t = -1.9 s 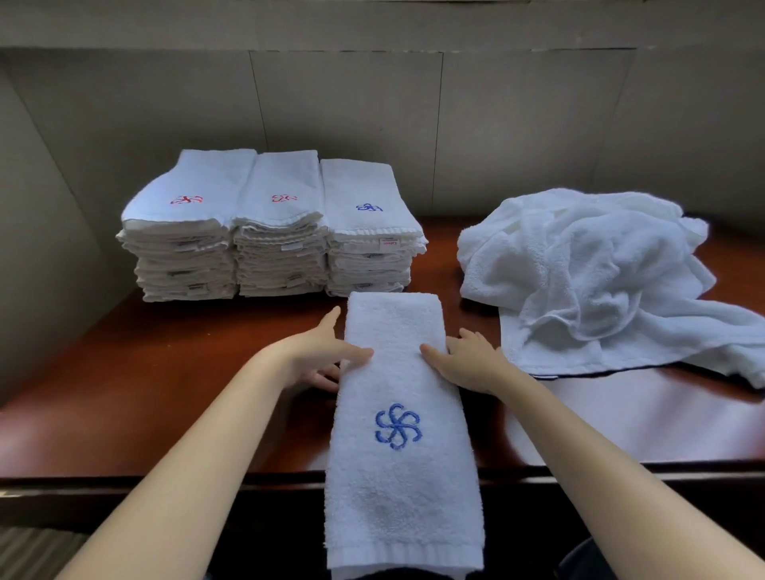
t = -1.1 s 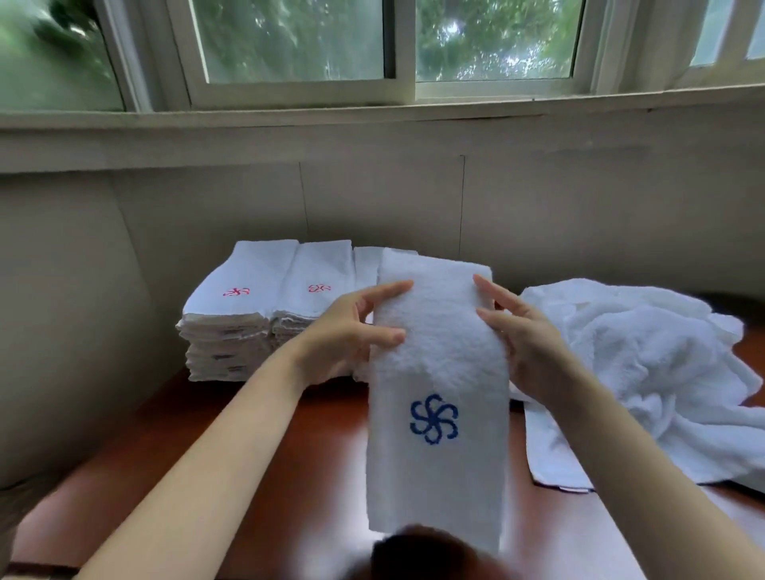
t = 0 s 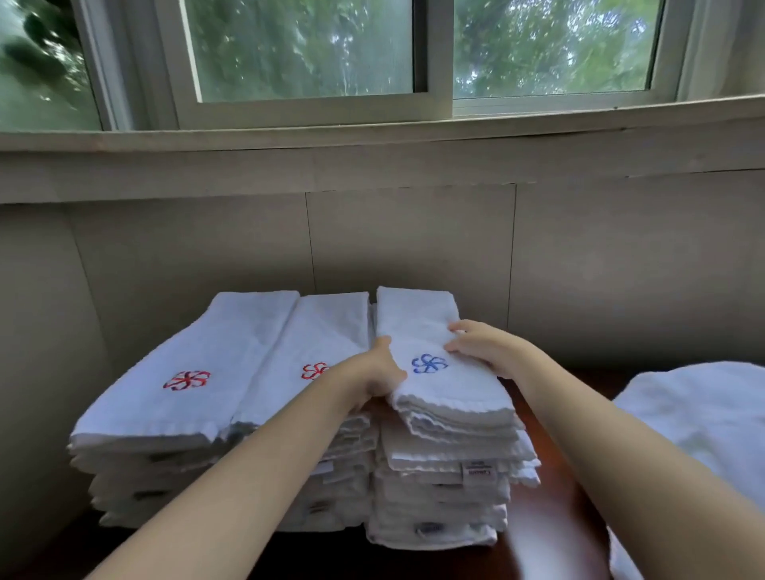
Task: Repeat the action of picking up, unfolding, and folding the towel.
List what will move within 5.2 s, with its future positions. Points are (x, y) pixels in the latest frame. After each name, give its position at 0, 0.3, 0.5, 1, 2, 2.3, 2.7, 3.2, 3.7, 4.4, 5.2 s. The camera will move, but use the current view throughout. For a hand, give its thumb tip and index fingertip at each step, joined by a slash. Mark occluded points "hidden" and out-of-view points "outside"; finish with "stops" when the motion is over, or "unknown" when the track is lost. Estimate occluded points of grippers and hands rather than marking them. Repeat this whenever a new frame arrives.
white towel with purple flower logo: (705, 431) (705, 431) (705, 431) (705, 431) (705, 431) (705, 431) (705, 431) (718, 460) (693, 450) (614, 464) (597, 478)
left hand: (403, 368)/(385, 338) (427, 384)/(418, 349) (421, 387)/(412, 361) (452, 430)/(472, 386) (420, 509)/(450, 435) (477, 505)/(476, 434) outside outside outside outside outside
right hand: (444, 346)/(446, 328) (435, 325)/(434, 294) (435, 335)/(432, 299) (432, 336)/(433, 317) (516, 447)/(484, 478) outside outside outside outside outside outside

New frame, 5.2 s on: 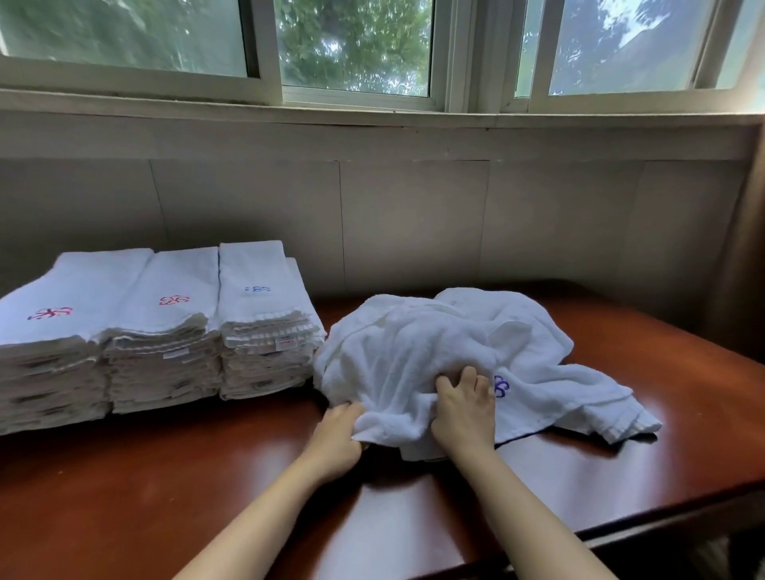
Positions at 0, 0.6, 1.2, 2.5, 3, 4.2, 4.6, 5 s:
white towel with purple flower logo: (400, 365) (429, 242) (357, 205) (235, 483) (213, 501) (191, 529) (223, 511) (227, 531)
left hand: (364, 433)/(367, 418) (359, 192)/(370, 182) outside outside outside (48, 459)/(16, 453) (183, 447)/(152, 436) (169, 468)/(153, 444)
right hand: (446, 406)/(440, 389) (551, 188)/(542, 181) (544, 110)/(524, 115) (322, 440)/(331, 411) (186, 482)/(221, 486) (325, 426)/(328, 437) (372, 468)/(416, 474) (403, 428)/(421, 426)

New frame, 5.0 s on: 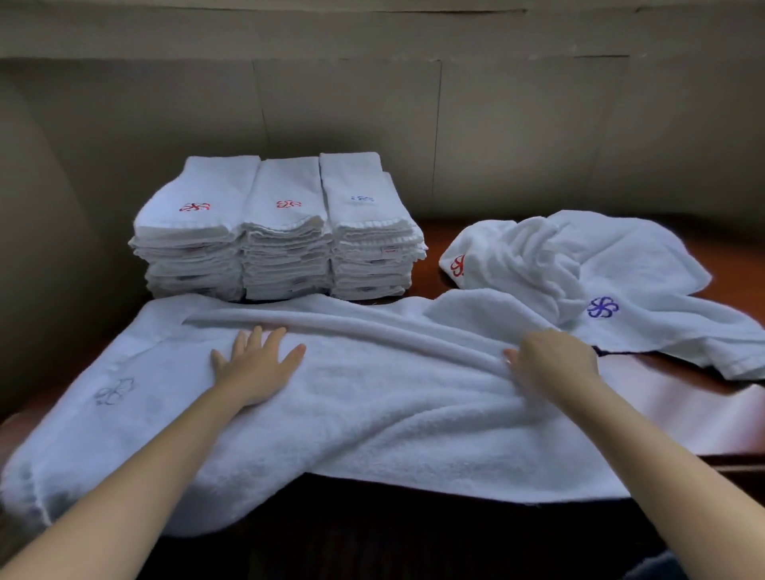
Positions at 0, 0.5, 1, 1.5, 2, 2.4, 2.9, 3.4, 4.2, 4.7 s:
white towel with purple flower logo: (347, 401) (332, 399) (356, 387) (351, 410) (338, 408) (334, 407) (335, 376) (350, 397) (301, 396) (329, 402)
left hand: (299, 346)/(281, 326) (238, 321)/(234, 337) (260, 346)/(251, 327) (219, 342)/(212, 333) (165, 338)/(133, 338) (124, 300)/(126, 301) (70, 299)/(77, 287) (125, 344)/(121, 349) (16, 337)/(45, 357) (106, 355)/(108, 342)
right hand: (509, 341)/(525, 343) (490, 336)/(492, 358) (574, 323)/(588, 313) (453, 317)/(450, 313) (441, 307)/(445, 295) (443, 307)/(436, 297) (481, 264)/(475, 248) (362, 360)/(333, 329) (180, 382)/(190, 375) (310, 348)/(310, 356)

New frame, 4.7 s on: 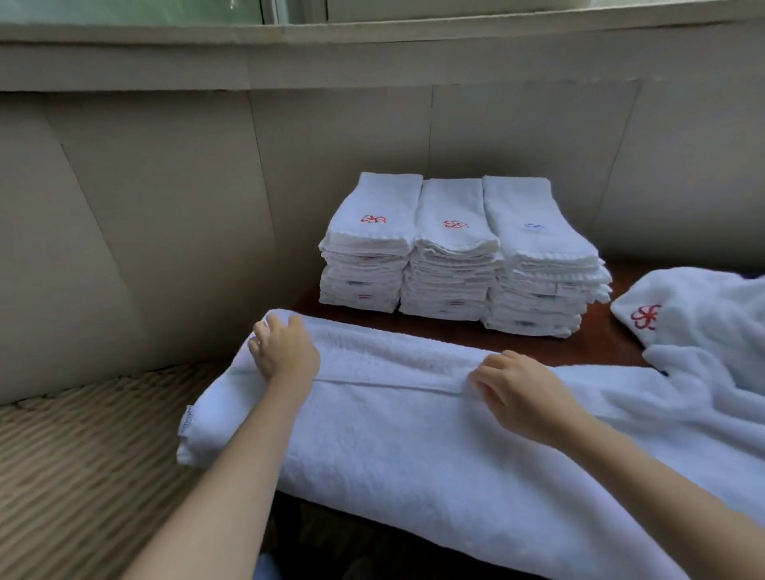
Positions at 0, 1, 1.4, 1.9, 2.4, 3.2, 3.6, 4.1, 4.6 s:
white towel with purple flower logo: (490, 442) (523, 440) (535, 449) (543, 452) (528, 458) (496, 438) (503, 438) (519, 438) (521, 432)
left hand: (292, 341)/(293, 329) (707, 397)/(717, 337) outside (604, 383)/(598, 370) (418, 392)/(415, 362) (438, 374)/(424, 347) (358, 333)/(355, 350) (268, 364)/(250, 366) (258, 362)/(258, 350)
right hand: (479, 379)/(474, 387) outside outside outside outside (600, 397)/(603, 380) (618, 376)/(617, 383) (474, 417)/(474, 402) (480, 434)/(466, 419)

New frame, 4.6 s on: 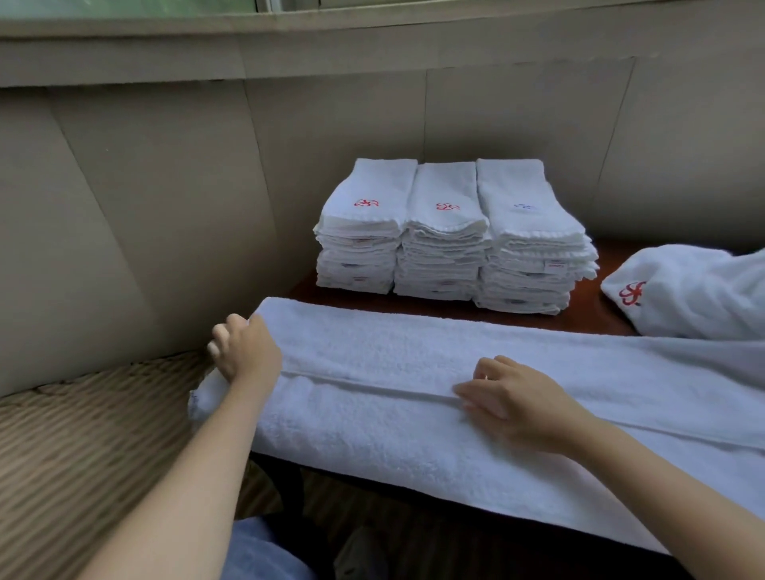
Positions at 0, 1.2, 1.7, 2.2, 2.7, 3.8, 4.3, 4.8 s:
white towel with purple flower logo: (502, 401) (483, 415) (504, 413) (505, 385) (487, 353) (493, 397) (531, 415) (533, 405)
left hand: (255, 340)/(254, 330) (513, 360)/(499, 329) (462, 448)/(473, 391) (312, 376)/(331, 375) (277, 301)/(276, 315) (429, 336)/(409, 315) (505, 364)/(500, 348) (504, 355)/(492, 340)
right hand: (461, 401)/(450, 389) (668, 370)/(666, 347) (561, 409)/(554, 391) (553, 437)/(543, 425) (534, 323)/(547, 336) (532, 376)/(541, 383) outside outside

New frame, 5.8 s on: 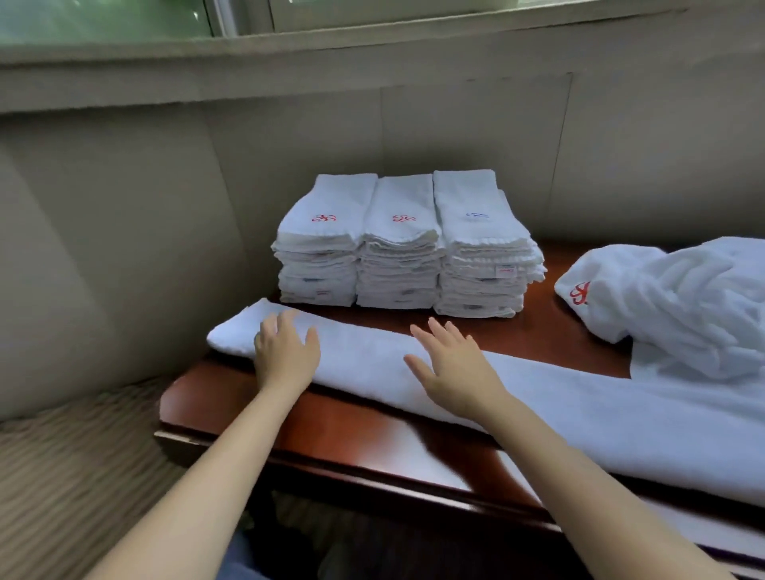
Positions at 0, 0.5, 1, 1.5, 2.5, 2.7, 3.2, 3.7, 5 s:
white towel with purple flower logo: (478, 389) (470, 384) (481, 392) (573, 397) (664, 425) (633, 405) (616, 406) (610, 405) (561, 448)
left hand: (309, 330)/(290, 312) (264, 307)/(249, 308) (416, 330)/(427, 319) (478, 362)/(474, 345) (549, 379)/(494, 359) (537, 371)/(487, 338) (582, 391)/(561, 357) (591, 397)/(561, 352) (488, 360)/(446, 351)
right hand: (407, 357)/(410, 326) (402, 368)/(398, 350) (477, 365)/(466, 360) (692, 365)/(691, 345) outside outside outside (662, 417)/(652, 373) (581, 387)/(618, 412)

